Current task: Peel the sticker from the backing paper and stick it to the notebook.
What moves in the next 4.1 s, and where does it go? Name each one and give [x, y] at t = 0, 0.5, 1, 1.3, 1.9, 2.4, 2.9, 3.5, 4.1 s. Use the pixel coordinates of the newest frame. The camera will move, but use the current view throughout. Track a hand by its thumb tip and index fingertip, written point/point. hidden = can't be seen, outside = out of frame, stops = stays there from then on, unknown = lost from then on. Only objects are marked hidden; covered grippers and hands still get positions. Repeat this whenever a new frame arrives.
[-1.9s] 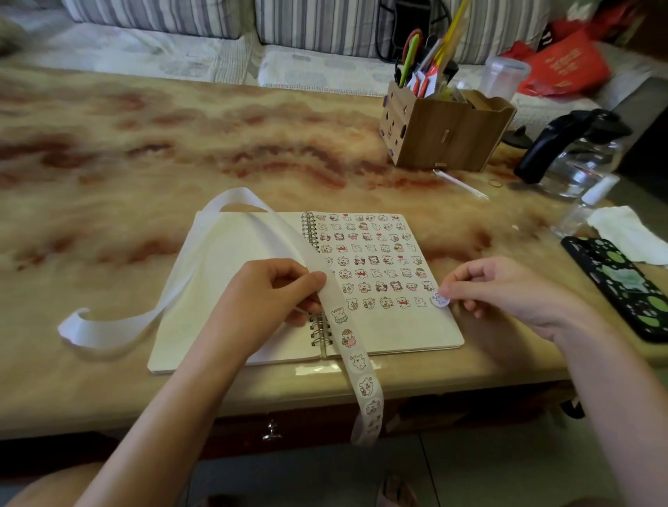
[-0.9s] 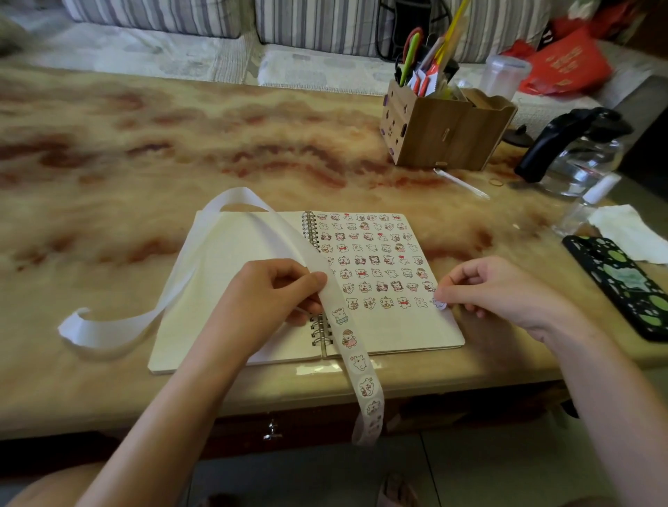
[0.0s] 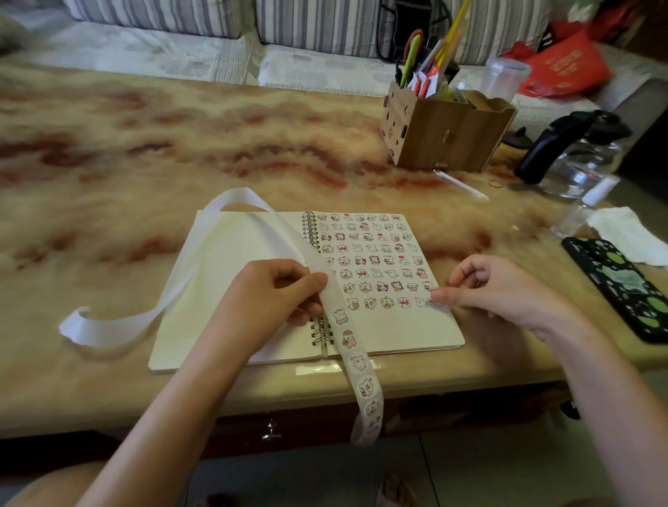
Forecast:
long white sticker backing strip: [314, 261] [314, 260] [315, 252] [320, 267] [321, 262] [320, 261] [292, 259] [295, 263] [296, 264]
round teal-accented cat sticker: [340, 316] [340, 316] [337, 303] [329, 299] [336, 292] [333, 297] [346, 300] [340, 320] [341, 322]
round red-accented cat sticker: [349, 339] [349, 339] [345, 326] [333, 325] [341, 315] [337, 320] [309, 315] [312, 320] [313, 321]
round white cat sticker: [358, 363] [358, 363] [352, 350] [336, 351] [348, 340] [342, 346] [316, 340] [318, 345] [318, 345]
round red-outlined cartoon sticker: [367, 388] [365, 388] [359, 375] [337, 375] [353, 365] [347, 371] [320, 365] [322, 370] [323, 371]
round star-framed cartoon sticker: [373, 409] [372, 409] [364, 397] [338, 396] [357, 389] [351, 395] [325, 390] [327, 396] [327, 396]
left hand: [324, 275]/[323, 293] [324, 275]/[323, 294] [318, 262]/[322, 276] [316, 258]/[319, 271] [334, 273]/[335, 285] [331, 279]/[327, 296] [301, 276]/[298, 292] [304, 280]/[301, 296] [304, 281]/[301, 295]
right hand: [427, 295]/[444, 286] [425, 294]/[444, 287] [350, 282]/[354, 275] [333, 305]/[336, 288] [341, 294]/[341, 282] [336, 292]/[337, 292] [345, 297]/[348, 294] [337, 315]/[342, 318] [339, 319]/[343, 319]

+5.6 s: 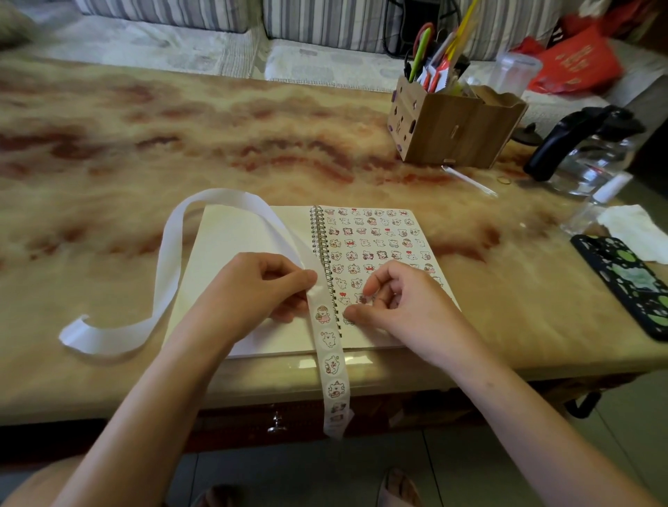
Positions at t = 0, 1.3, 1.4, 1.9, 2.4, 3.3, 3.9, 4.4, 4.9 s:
long white sticker backing strip: [308, 258] [328, 252] [328, 251] [329, 251] [331, 251] [310, 251] stops
round red-accented cat sticker: [323, 315] [340, 289] [339, 288] [340, 287] [342, 287] [376, 293] [371, 308] [368, 314] [368, 314]
round white cat sticker: [329, 339] [350, 311] [349, 309] [348, 308] [349, 310] [328, 312] stops
round red-outlined cartoon sticker: [332, 364] [358, 336] [357, 334] [355, 333] [357, 335] [332, 336] stops
round star-framed cartoon sticker: [335, 389] [366, 360] [365, 359] [362, 358] [365, 359] [338, 361] stops
left hand: [315, 275]/[313, 289] [338, 275]/[338, 288] [337, 274]/[338, 286] [339, 271]/[342, 282] [341, 274]/[341, 281] [315, 270]/[316, 286] stops
right hand: [340, 307]/[361, 295] [349, 283]/[346, 274] [348, 285]/[345, 274] [345, 285]/[344, 274] [345, 286]/[346, 278] [374, 289]/[376, 289] [370, 301]/[370, 302] [366, 306]/[368, 310] [364, 308]/[368, 310]

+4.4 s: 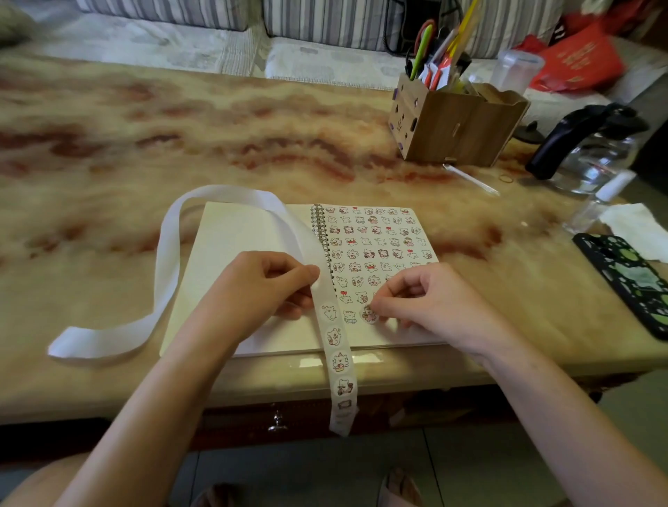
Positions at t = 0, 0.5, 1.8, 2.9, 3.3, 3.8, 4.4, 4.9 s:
long white sticker backing strip: [311, 252] [312, 253] [312, 253] [320, 243] [331, 252] [332, 251] [323, 252] [325, 253]
round white cat sticker: [330, 313] [330, 312] [330, 314] [339, 300] [341, 286] [344, 289] [392, 290] [387, 310]
round red-outlined cartoon sticker: [334, 337] [334, 337] [335, 338] [341, 327] [345, 311] [348, 313] [341, 311] [342, 314]
round star-framed cartoon sticker: [339, 362] [341, 362] [340, 363] [344, 352] [352, 335] stops
left hand: [317, 269]/[315, 287] [318, 270]/[316, 287] [318, 270]/[318, 288] [327, 255]/[332, 270] [326, 241]/[337, 271] [338, 269]/[341, 279] [328, 271]/[329, 285] [330, 272]/[331, 285]
right hand: [367, 305]/[369, 309] [365, 306]/[369, 309] [368, 299]/[377, 291] [353, 269]/[355, 276] [341, 288]/[343, 273] [346, 285]/[347, 281] [388, 286]/[390, 285] [379, 305]/[383, 305]

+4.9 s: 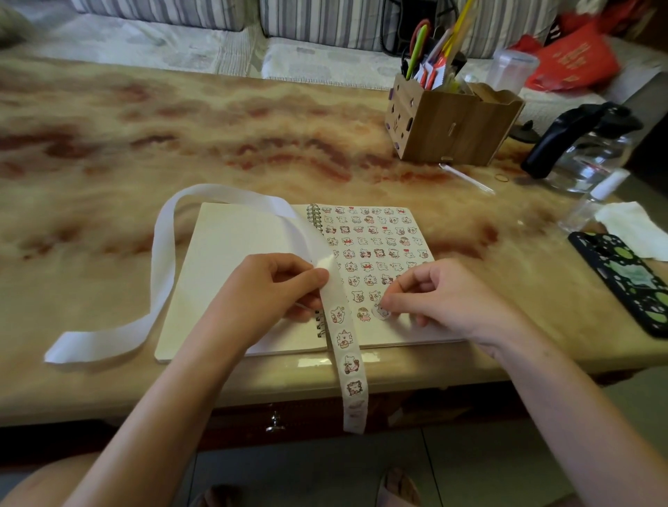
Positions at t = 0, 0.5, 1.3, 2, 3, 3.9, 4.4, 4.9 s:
round red-outlined cartoon sticker: [338, 314] [338, 315] [338, 316] [338, 316] [345, 290] [347, 290] [366, 274] [402, 309]
round star-framed cartoon sticker: [344, 339] [344, 339] [343, 342] [344, 340] [351, 314] [354, 313] [345, 313] [341, 321]
left hand: [326, 272]/[327, 284] [326, 273]/[327, 286] [326, 276]/[326, 288] [326, 274]/[327, 288] [345, 274]/[348, 286] [346, 274]/[344, 287] [339, 275]/[335, 289] [338, 283]/[333, 287]
right hand: [375, 305]/[379, 304] [376, 306]/[379, 305] [374, 307]/[387, 288] [374, 304]/[386, 294] [352, 284]/[349, 274] [346, 289]/[349, 282] [368, 273]/[368, 271] [395, 306]/[398, 304]

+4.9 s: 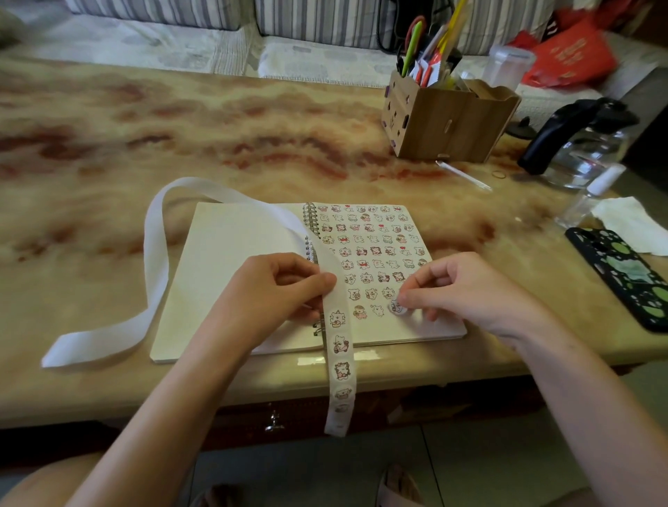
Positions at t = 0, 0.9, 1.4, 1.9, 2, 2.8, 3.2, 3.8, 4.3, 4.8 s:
long white sticker backing strip: [326, 259] [326, 261] [326, 261] [326, 261] [326, 262] [327, 261] [338, 251] [344, 255] [341, 255] [337, 258]
round star-framed cartoon sticker: [337, 319] [337, 320] [338, 320] [336, 320] [337, 321] [337, 319] [347, 304] [353, 296] [352, 293] [353, 290]
left hand: [334, 281]/[329, 286] [333, 282]/[329, 288] [333, 282]/[329, 287] [333, 282]/[329, 289] [333, 282]/[329, 289] [334, 278]/[329, 287] [338, 262]/[337, 269] [350, 269]/[352, 282] [349, 275]/[351, 281] [345, 274]/[344, 284]
right hand: [392, 303]/[395, 302] [390, 306]/[391, 307] [386, 308]/[397, 292] [388, 302]/[400, 294] [381, 305]/[400, 292] [383, 303]/[399, 290] [373, 273]/[373, 277] [357, 292]/[356, 281] [356, 290]/[356, 287] [356, 286]/[359, 288]

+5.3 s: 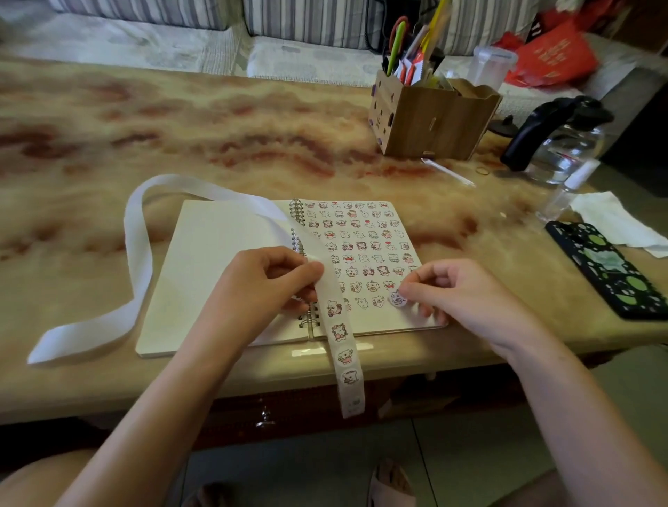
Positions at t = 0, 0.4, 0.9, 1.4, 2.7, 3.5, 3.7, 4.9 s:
long white sticker backing strip: [312, 248] [312, 249] [313, 249] [314, 249] [314, 250] [322, 243] [323, 243] [333, 251]
left hand: [320, 266]/[320, 276] [321, 268]/[321, 277] [320, 268]/[322, 276] [321, 267]/[323, 276] [319, 267]/[321, 277] [320, 254]/[324, 264] [320, 251]/[322, 262] [337, 270]/[343, 283]
right hand: [397, 291]/[397, 292] [398, 293]/[398, 294] [395, 294]/[397, 296] [395, 294]/[397, 296] [388, 291]/[408, 278] [358, 273]/[359, 274] [338, 294]/[341, 285] [345, 285]/[348, 282]

